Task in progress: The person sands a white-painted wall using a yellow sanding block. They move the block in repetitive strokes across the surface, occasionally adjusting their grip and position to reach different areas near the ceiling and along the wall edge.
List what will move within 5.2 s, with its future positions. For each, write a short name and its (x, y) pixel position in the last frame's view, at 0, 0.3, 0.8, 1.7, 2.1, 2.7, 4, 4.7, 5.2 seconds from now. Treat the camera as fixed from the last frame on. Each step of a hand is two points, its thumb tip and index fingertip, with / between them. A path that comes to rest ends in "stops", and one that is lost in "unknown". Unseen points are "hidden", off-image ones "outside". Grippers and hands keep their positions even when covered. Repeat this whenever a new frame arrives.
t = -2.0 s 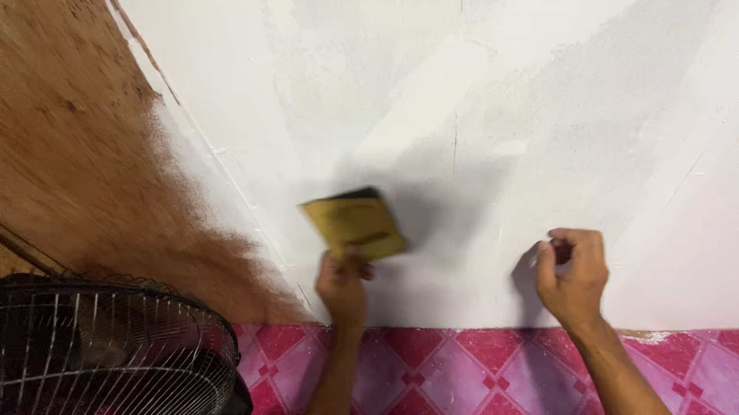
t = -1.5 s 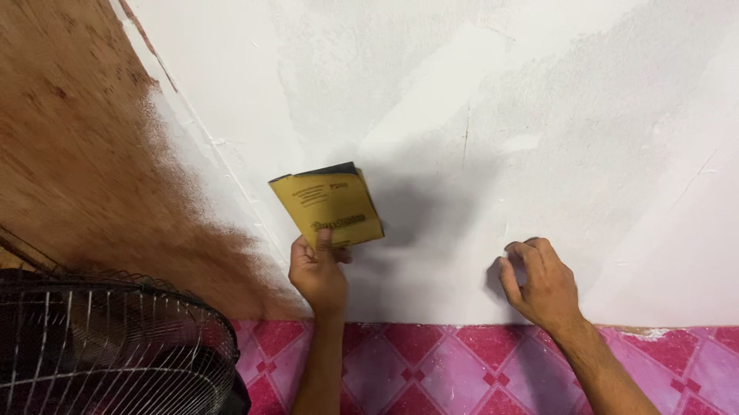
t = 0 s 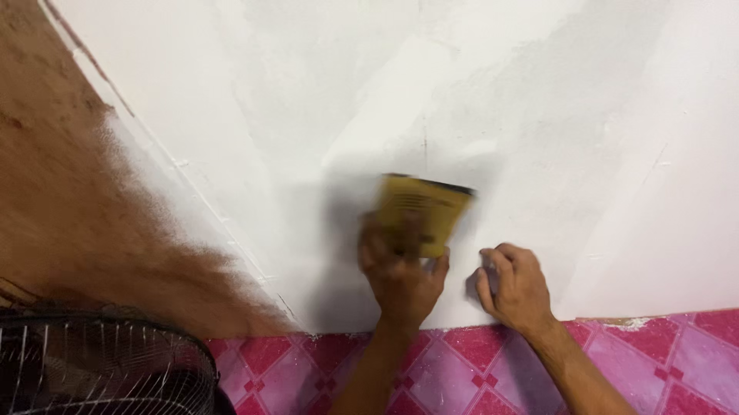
folded yellow sandpaper: (420, 214) (433, 164) (496, 173) (558, 13) (566, 14) (539, 36) (534, 157) (570, 22) (548, 143)
left hand: (445, 252)/(409, 214) (423, 210)/(422, 166) (487, 214)/(520, 173) (527, 104)/(587, 13) (544, 108)/(599, 7) (524, 126)/(570, 37) (491, 206)/(555, 154) (522, 107)/(594, 15) (507, 194)/(569, 137)
right hand: (481, 271)/(489, 251) (502, 243)/(559, 197) (493, 250)/(565, 180) (499, 255)/(574, 187) (507, 264)/(586, 192) (512, 276)/(563, 197) (527, 276)/(561, 202) stops

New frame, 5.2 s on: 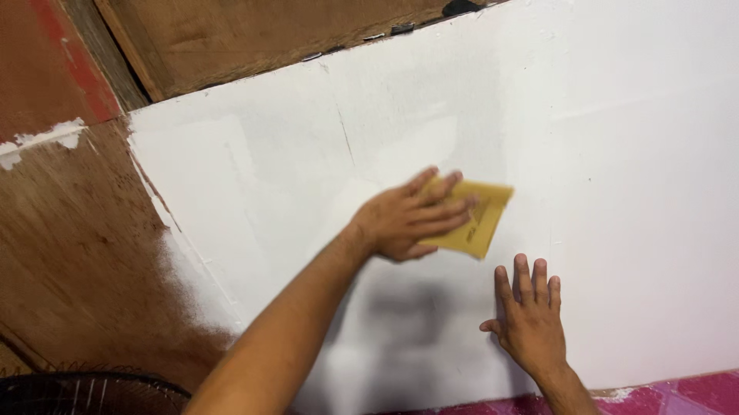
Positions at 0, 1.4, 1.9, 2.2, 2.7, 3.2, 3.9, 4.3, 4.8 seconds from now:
folded yellow sandpaper: (464, 216) (406, 157) (441, 249) (390, 93) (444, 195) (493, 232) (465, 254) (395, 135) (396, 147)
left hand: (441, 252)/(476, 212) (399, 208)/(416, 156) (411, 282)/(449, 253) (397, 155)/(397, 91) (429, 235)/(459, 194) (462, 267)/(504, 233) (437, 286)/(475, 257) (397, 192)/(397, 135) (392, 197)/(393, 143)
right hand: (482, 325)/(498, 265) (480, 324)/(503, 266) (482, 323)/(506, 266) (481, 323)/(506, 265) (483, 323)/(508, 267) (485, 323)/(510, 268) (487, 323)/(512, 268) (487, 323)/(513, 268) (490, 321)/(519, 273)

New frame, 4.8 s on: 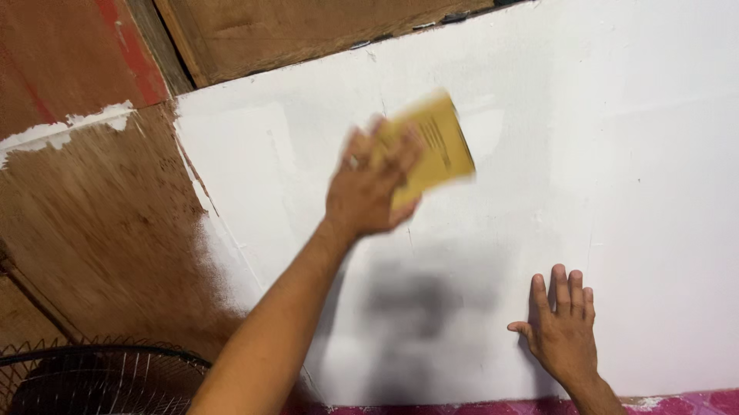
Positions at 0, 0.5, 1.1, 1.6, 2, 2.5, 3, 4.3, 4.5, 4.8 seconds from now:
folded yellow sandpaper: (420, 150) (470, 266) (481, 264) (425, 131) (470, 244) (480, 215) (509, 81) (567, 149) (544, 68) (516, 215)
left hand: (414, 199)/(417, 145) (436, 278)/(477, 259) (462, 280)/(491, 260) (433, 186)/(427, 136) (442, 276)/(476, 244) (462, 257)/(492, 216) (498, 145)/(520, 81) (536, 193)/(582, 147) (532, 131)/(550, 63) (491, 254)/(523, 218)
right hand: (507, 328)/(538, 280) (514, 330)/(530, 276) (514, 328)/(532, 277) (516, 329)/(529, 278) (516, 327)/(532, 278) (519, 330)/(535, 279) (513, 331)/(558, 273) (538, 331)/(569, 278) stops

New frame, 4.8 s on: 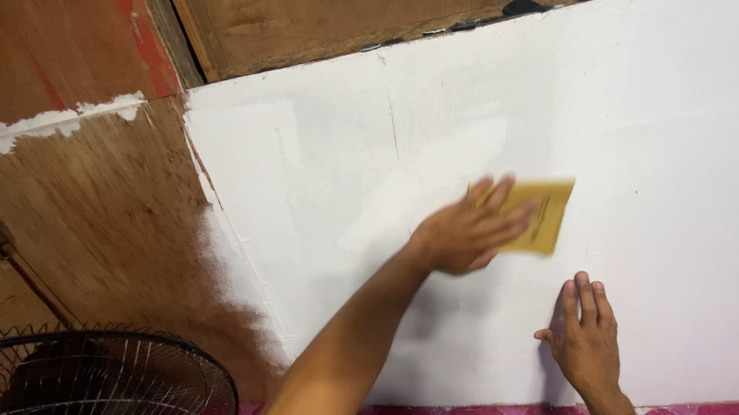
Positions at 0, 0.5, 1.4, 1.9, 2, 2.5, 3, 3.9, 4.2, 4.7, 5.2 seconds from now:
folded yellow sandpaper: (522, 216) (437, 93) (437, 112) (480, 278) (484, 214) (501, 242) (516, 129) (467, 117) (496, 239) (445, 129) (471, 267)
left hand: (495, 253)/(530, 218) (434, 152)/(447, 93) (438, 168)/(441, 110) (453, 298)/(487, 281) (462, 252)/(493, 214) (484, 278)/(513, 243) (499, 185)/(521, 131) (466, 171)/(469, 114) (475, 273)/(504, 241) (442, 184)/(450, 133) (442, 292)/(477, 269)

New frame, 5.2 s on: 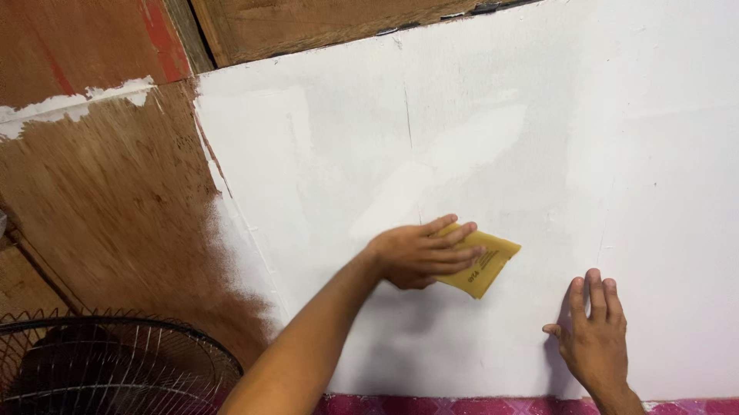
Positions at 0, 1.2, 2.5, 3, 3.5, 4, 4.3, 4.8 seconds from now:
folded yellow sandpaper: (473, 258) (488, 123) (497, 273) (457, 105) (488, 281) (482, 129) (495, 291) (393, 110)
left hand: (444, 283)/(480, 261) (474, 181)/(497, 125) (465, 288)/(506, 271) (455, 163)/(460, 105) (464, 300)/(497, 279) (476, 188)/(482, 130) (471, 309)/(502, 291) (407, 159)/(388, 107)

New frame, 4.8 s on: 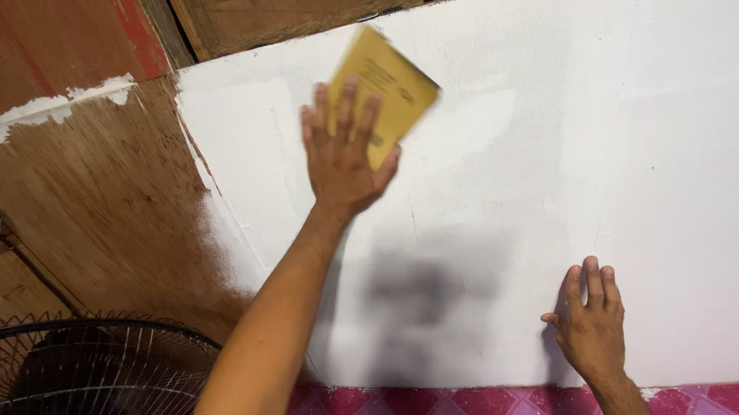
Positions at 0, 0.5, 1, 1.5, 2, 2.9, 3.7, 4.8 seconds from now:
folded yellow sandpaper: (379, 97) (466, 238) (258, 129) (471, 207) (314, 137) (513, 93) (461, 207) (434, 114)
left hand: (395, 147)/(373, 95) (437, 268)/(470, 236) (294, 158)/(245, 125) (447, 242)/(477, 205) (344, 170)/(307, 129) (499, 158)/(519, 95) (440, 240)/(467, 205) (434, 169)/(436, 115)

